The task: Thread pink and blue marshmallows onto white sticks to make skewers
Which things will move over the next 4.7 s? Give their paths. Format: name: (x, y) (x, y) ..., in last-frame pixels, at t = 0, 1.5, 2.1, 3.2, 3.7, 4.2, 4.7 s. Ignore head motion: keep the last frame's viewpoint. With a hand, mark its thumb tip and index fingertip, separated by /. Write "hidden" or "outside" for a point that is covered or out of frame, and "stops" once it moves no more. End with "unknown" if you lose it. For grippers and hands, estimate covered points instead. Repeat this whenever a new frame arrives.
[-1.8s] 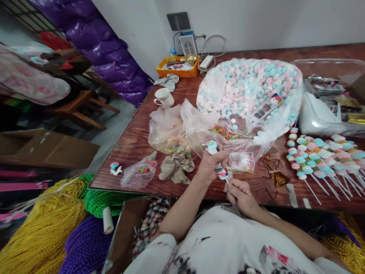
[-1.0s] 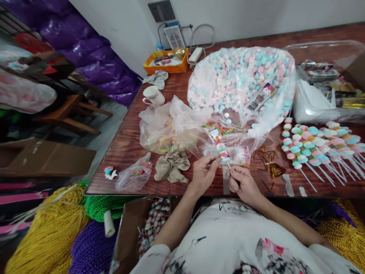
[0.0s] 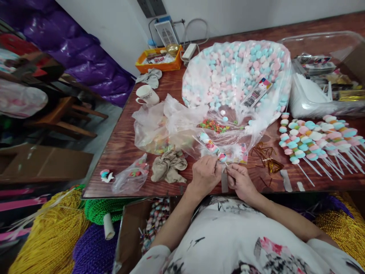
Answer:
marshmallow skewer: (212, 147) (216, 178) (212, 179) (219, 180) (212, 177) (214, 176) (219, 176)
printed clear candy wrapper: (213, 148) (216, 181) (211, 182) (219, 183) (211, 179) (213, 178) (218, 179)
left hand: (217, 164)/(219, 165) (212, 161)/(224, 159) (215, 164)/(220, 161) (230, 197)/(219, 194) (226, 181)/(218, 178) (227, 186)/(222, 182) (230, 183)/(225, 175)
right hand: (227, 168)/(226, 174) (225, 174)/(219, 172) (228, 169)/(225, 172) (230, 148)/(236, 146) (231, 155)/(231, 151) (224, 169)/(219, 168) (227, 172)/(224, 177)

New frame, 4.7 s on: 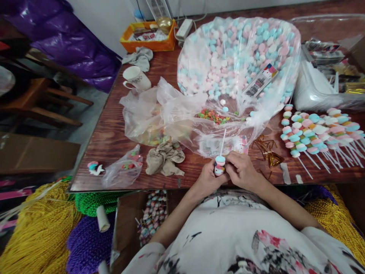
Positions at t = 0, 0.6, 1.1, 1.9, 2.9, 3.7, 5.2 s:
marshmallow skewer: (219, 169) (214, 171) (215, 169) (213, 169) (212, 177) (215, 177) (215, 183)
printed clear candy wrapper: (218, 172) (214, 173) (215, 171) (213, 171) (211, 180) (215, 179) (216, 184)
left hand: (230, 177)/(225, 168) (224, 171)/(220, 159) (226, 174)/(221, 163) (223, 171)/(217, 155) (222, 179)/(218, 159) (222, 180)/(223, 159) (226, 202)/(220, 195)
right hand: (228, 166)/(225, 170) (225, 167)/(224, 161) (224, 166)/(222, 167) (229, 164)/(228, 166) (223, 172)/(218, 175) (232, 173)/(228, 173) (231, 167)/(231, 168)

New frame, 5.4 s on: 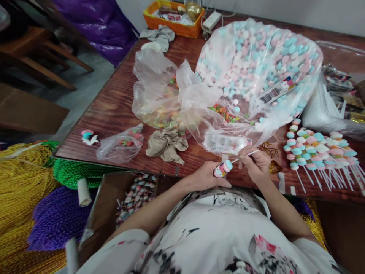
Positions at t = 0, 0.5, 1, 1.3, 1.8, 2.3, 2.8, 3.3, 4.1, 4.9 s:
marshmallow skewer: (221, 171) (219, 168) (221, 178) (220, 175) (221, 174) (221, 172) (223, 164) (228, 150) (224, 167) (239, 166)
printed clear candy wrapper: (220, 173) (217, 170) (220, 179) (220, 175) (221, 174) (221, 172) (223, 164) (228, 150) (224, 167) (239, 166)
left hand: (232, 188)/(223, 180) (226, 174)/(217, 172) (227, 205)/(218, 187) (229, 196)/(220, 183) (233, 191)/(231, 177) (222, 157)/(231, 158) (229, 152)/(225, 157) (228, 140)/(230, 139) (239, 160)/(231, 163) (253, 160)/(247, 167)
right hand: (241, 157)/(241, 161) (233, 158)/(234, 164) (237, 158)/(237, 162) (239, 165)/(240, 170) (230, 170)/(230, 176) (243, 149)/(240, 153) (234, 149)/(235, 154) (230, 148)/(228, 151) (246, 158)/(241, 151) (264, 163)/(255, 160)

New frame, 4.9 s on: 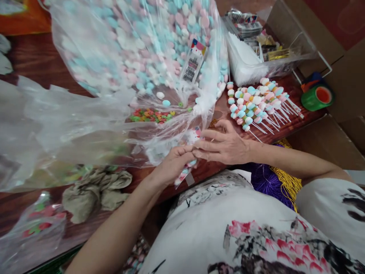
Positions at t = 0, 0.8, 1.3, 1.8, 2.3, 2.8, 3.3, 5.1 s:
marshmallow skewer: (185, 172) (187, 170) (186, 175) (184, 175) (183, 179) (170, 215) (182, 205) hidden
printed clear candy wrapper: (185, 172) (187, 170) (186, 175) (184, 175) (183, 179) (170, 215) (182, 205) hidden
gold twist tie: hidden (230, 143) (188, 155) (182, 160) (183, 167) (184, 192) hidden hidden
left hand: (199, 155)/(198, 164) (194, 159)/(195, 159) (193, 158)/(195, 164) (186, 164)/(187, 174) (186, 175)/(188, 186) (186, 205)/(183, 208) (185, 210)/(190, 199) (130, 258)/(133, 247)
right hand: (208, 151)/(198, 154) (232, 156)/(231, 159) (196, 161)/(185, 163) (196, 167)/(195, 159) (192, 176)/(200, 173) (196, 193)/(193, 200) (208, 193)/(201, 200) (181, 205)/(182, 210)

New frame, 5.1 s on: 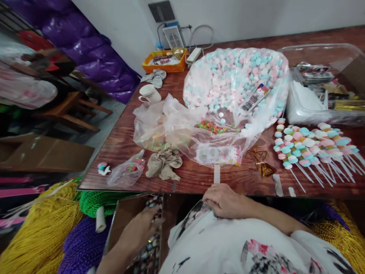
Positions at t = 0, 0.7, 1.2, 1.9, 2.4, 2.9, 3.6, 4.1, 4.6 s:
large plastic bag of marshmallows: (236, 88) (236, 88) (232, 84) (236, 83) (233, 85) (230, 87) (227, 85) (230, 83) (230, 83)
plastic bag of colorful gummies: (159, 128) (159, 128) (159, 128) (159, 128) (159, 128) (159, 128) (170, 134) (162, 125) (162, 125)
crumpled beige cloth: (164, 164) (164, 164) (164, 164) (164, 164) (164, 164) (164, 164) (164, 164) (171, 163) (200, 83)
left hand: (159, 217)/(163, 211) (218, 165)/(219, 164) (218, 140)/(218, 136) (228, 161)/(231, 158) (181, 150)/(196, 138) (192, 98)/(187, 102) (172, 119)/(166, 120) (161, 158)/(163, 161) (218, 90)/(212, 84)
right hand: (208, 201)/(206, 204) (270, 180)/(265, 177) (247, 173)/(241, 171) (244, 176)/(234, 167) (241, 135)/(239, 136) (242, 119)/(235, 109) (245, 131)/(239, 122) (238, 164)/(232, 158) (249, 170)/(242, 162)

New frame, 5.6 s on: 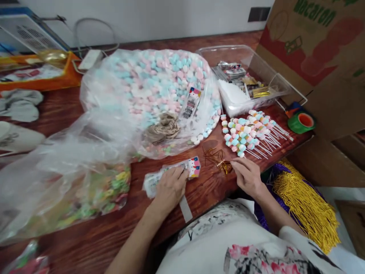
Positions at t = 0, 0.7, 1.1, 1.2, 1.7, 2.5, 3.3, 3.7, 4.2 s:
marshmallow skewer: (234, 133) (232, 132) (219, 115) (218, 117) (200, 154) (194, 174) (195, 177) (191, 188) (198, 187)
printed clear candy wrapper: (182, 170) (184, 173) (183, 177) (183, 179) (184, 178) (182, 182) (186, 192) (189, 197) (191, 196)
left hand: (183, 180)/(189, 174) (182, 173)/(182, 173) (181, 180)/(183, 179) (181, 180)/(183, 180) (180, 179)/(184, 178) (188, 184)/(191, 184) (197, 192)/(200, 184) (205, 197)/(203, 192) (210, 199)/(204, 194)
right hand: (237, 169)/(229, 164) (228, 126)/(225, 124) (214, 117)/(217, 107) (216, 116)/(218, 104) (214, 138)/(214, 130) (218, 157)/(220, 160) (210, 158)/(215, 159) (197, 170)/(203, 171) (207, 171)/(211, 173)

